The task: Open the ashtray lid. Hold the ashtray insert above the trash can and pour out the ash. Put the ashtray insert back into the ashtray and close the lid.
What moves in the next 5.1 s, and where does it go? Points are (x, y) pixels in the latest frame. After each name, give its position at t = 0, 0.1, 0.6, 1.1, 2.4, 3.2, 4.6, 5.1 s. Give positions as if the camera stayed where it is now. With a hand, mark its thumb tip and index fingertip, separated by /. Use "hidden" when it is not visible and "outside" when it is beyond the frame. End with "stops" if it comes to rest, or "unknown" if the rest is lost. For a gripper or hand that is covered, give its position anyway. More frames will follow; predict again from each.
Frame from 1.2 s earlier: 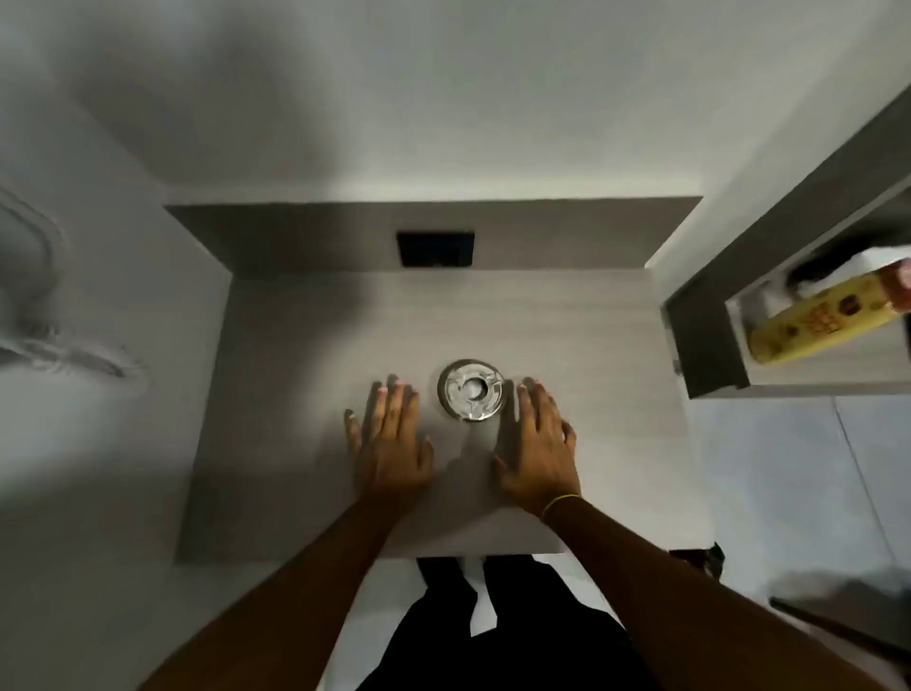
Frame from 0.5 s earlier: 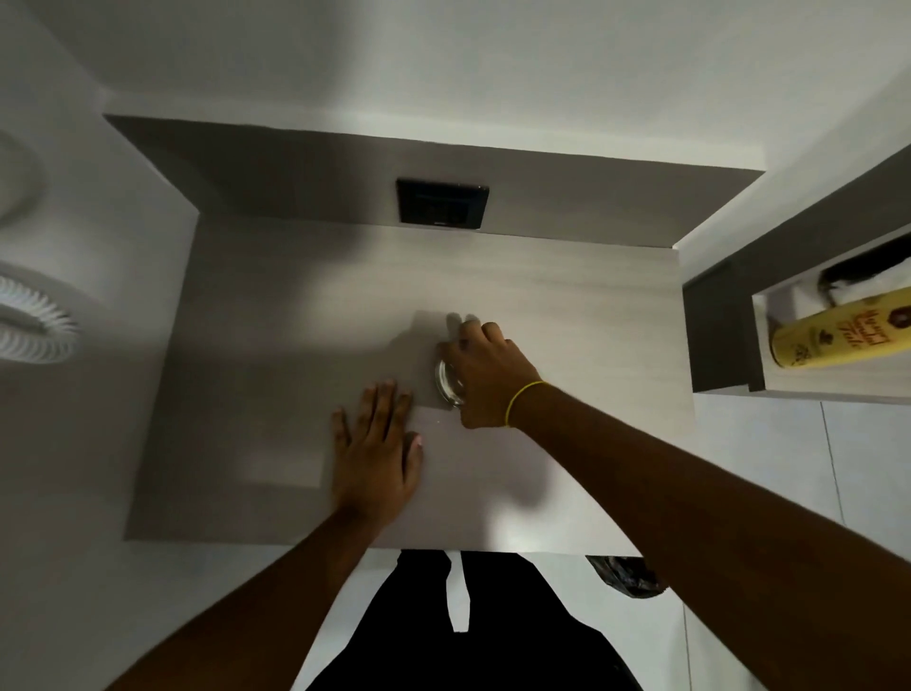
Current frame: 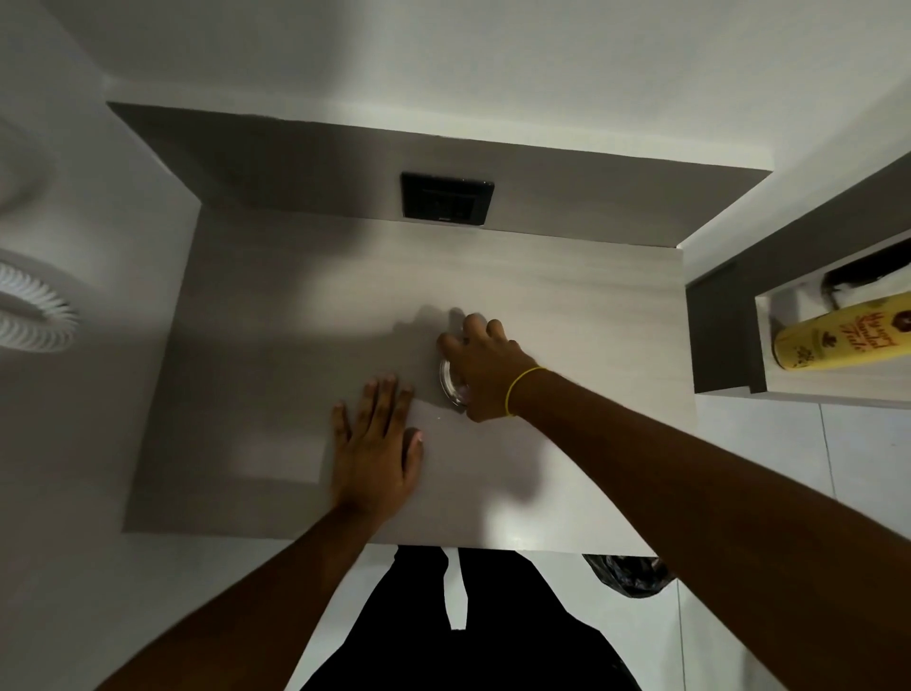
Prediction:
round metal ashtray lid with center hole: (467, 378) (467, 378) (546, 369) (561, 376) stops
round metal ashtray bowl: hidden hidden (474, 373) (474, 373) hidden (664, 532) (488, 383) (476, 374)
left hand: (411, 432)/(400, 388) (412, 432)/(401, 387) (412, 435)/(400, 391) (415, 436)/(407, 395) (565, 520)/(608, 507) (576, 527)/(598, 511) unknown
right hand: (471, 407)/(452, 346) (473, 412)/(452, 346) (529, 407)/(536, 342) (532, 410)/(548, 341) (718, 573)/(749, 540) (663, 558)/(664, 521) (524, 382)/(523, 384) (509, 362)/(521, 366)

